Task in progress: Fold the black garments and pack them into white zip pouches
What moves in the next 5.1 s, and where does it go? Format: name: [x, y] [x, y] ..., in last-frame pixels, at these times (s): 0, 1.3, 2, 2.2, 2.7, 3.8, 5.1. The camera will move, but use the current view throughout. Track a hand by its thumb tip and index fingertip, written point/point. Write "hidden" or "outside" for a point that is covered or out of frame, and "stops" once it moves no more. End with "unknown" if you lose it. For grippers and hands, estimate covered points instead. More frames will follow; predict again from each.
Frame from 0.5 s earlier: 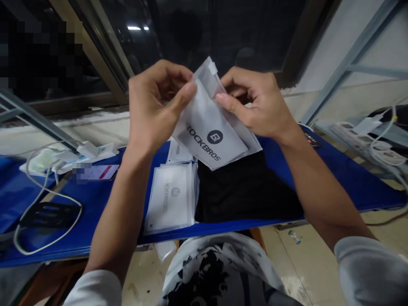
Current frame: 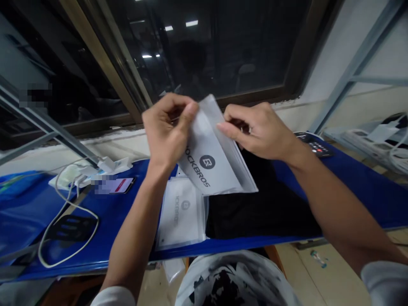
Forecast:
white ROCKBROS zip pouch: [214, 153] [195, 135] [200, 135] [200, 133] [209, 145] [179, 212] [176, 227]
black fabric garment: hidden hidden hidden hidden hidden [335, 30] [236, 139]
left hand: [200, 104]/[198, 110] [161, 88]/[162, 95] [162, 87]/[162, 98] [160, 87]/[160, 95] [179, 94]/[179, 100] [191, 162]/[190, 163] [230, 129]/[222, 96]
right hand: [219, 127]/[230, 134] [220, 139]/[214, 132] [218, 133]/[207, 123] [220, 126]/[204, 117] [215, 140]/[209, 140] [340, 25]/[315, 58] [248, 105]/[253, 78]

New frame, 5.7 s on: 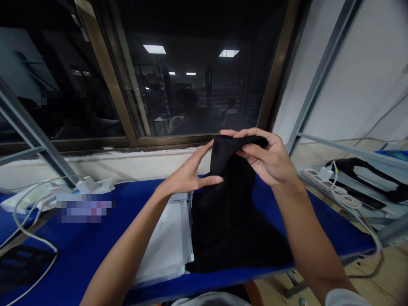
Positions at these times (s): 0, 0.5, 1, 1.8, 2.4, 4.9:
white ROCKBROS zip pouch: [182, 196] [182, 196] [182, 196] [182, 196] [182, 196] [204, 183]
black fabric garment: [231, 178] [217, 187] [243, 209] [234, 225] [237, 227] [229, 227]
left hand: [221, 178]/[220, 142] [187, 148]/[185, 140] [189, 145]/[190, 136] [207, 199]/[216, 196] [211, 217]/[208, 210] [214, 160]/[206, 156]
right hand: [239, 143]/[239, 136] [254, 138]/[257, 136] [282, 125]/[278, 135] [274, 157]/[266, 162] [241, 180]/[247, 175] [209, 159]/[215, 161]

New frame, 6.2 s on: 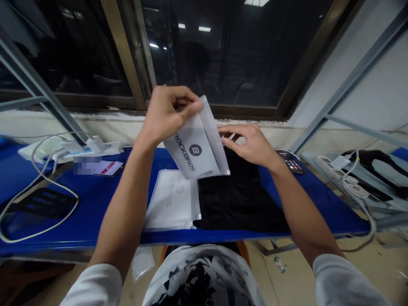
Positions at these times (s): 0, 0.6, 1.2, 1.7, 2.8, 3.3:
white ROCKBROS zip pouch: [198, 146] [204, 146] [212, 149] [166, 192] [197, 195] [197, 195]
black fabric garment: hidden hidden hidden [320, 65] [243, 160] [236, 170]
left hand: [206, 103]/[198, 106] [217, 110]/[212, 113] [226, 108]/[217, 117] [190, 144]/[190, 145] [257, 167]/[260, 133] [220, 125]/[219, 126]
right hand: [221, 138]/[214, 131] [215, 148]/[214, 142] [216, 158]/[216, 154] [328, 80]/[319, 93] [254, 103]/[258, 110] [260, 99]/[245, 123]

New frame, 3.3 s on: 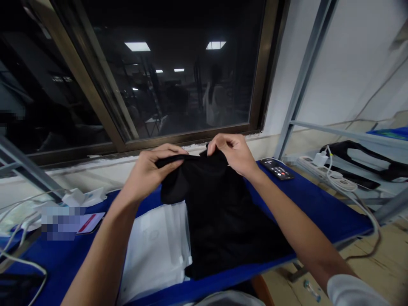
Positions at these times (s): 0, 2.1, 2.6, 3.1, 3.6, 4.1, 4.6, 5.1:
white ROCKBROS zip pouch: [155, 248] [154, 248] [147, 218] [150, 239] [150, 240] [150, 240] [156, 242] [143, 216]
stack of white zip pouches: [157, 251] [152, 252] [146, 218] [151, 241] [151, 242] [151, 242] [156, 244] [143, 218]
black fabric garment: [214, 204] [229, 221] stops
right hand: [214, 136]/[212, 154] [185, 251]/[186, 239] [167, 224]/[166, 200] [194, 207]/[189, 197] [216, 193]/[211, 178] [214, 193]/[213, 176] [217, 293]/[196, 230] [166, 229]/[168, 193]

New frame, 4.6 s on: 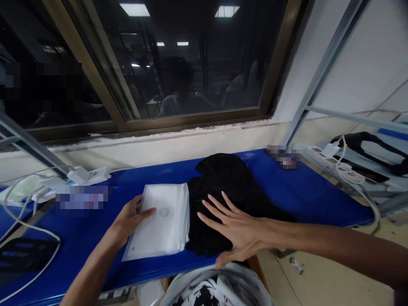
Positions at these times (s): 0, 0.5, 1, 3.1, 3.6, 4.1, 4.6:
white ROCKBROS zip pouch: [159, 219] [146, 195] hidden [161, 220] stops
stack of white zip pouches: [159, 221] [146, 197] hidden [161, 222] stops
right hand: [217, 266]/[198, 211] [169, 209]/[171, 174] [208, 208]/[199, 199] unknown

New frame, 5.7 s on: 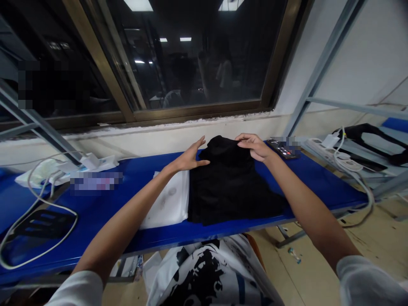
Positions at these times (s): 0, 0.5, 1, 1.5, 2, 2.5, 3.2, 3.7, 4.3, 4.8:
black fabric garment: [229, 180] [232, 187] [227, 184] [228, 185] [226, 183] [225, 187] [227, 189] [229, 187] [227, 169] [234, 195]
left hand: [210, 163]/[207, 137] [215, 175]/[221, 173] [201, 156]/[205, 154] [210, 206]/[215, 196] [193, 173]/[201, 165] [196, 174]/[200, 168] [222, 175]/[221, 174] [223, 168]/[228, 166] [221, 147]/[220, 145] [217, 193]/[223, 192]
right hand: [237, 146]/[235, 142] [249, 151]/[237, 152] [237, 154]/[235, 151] [260, 186]/[247, 179] [255, 164]/[252, 161] [252, 165]/[251, 163] [258, 175]/[252, 171] [251, 169]/[244, 165] [251, 141]/[255, 144] [270, 190]/[249, 196]

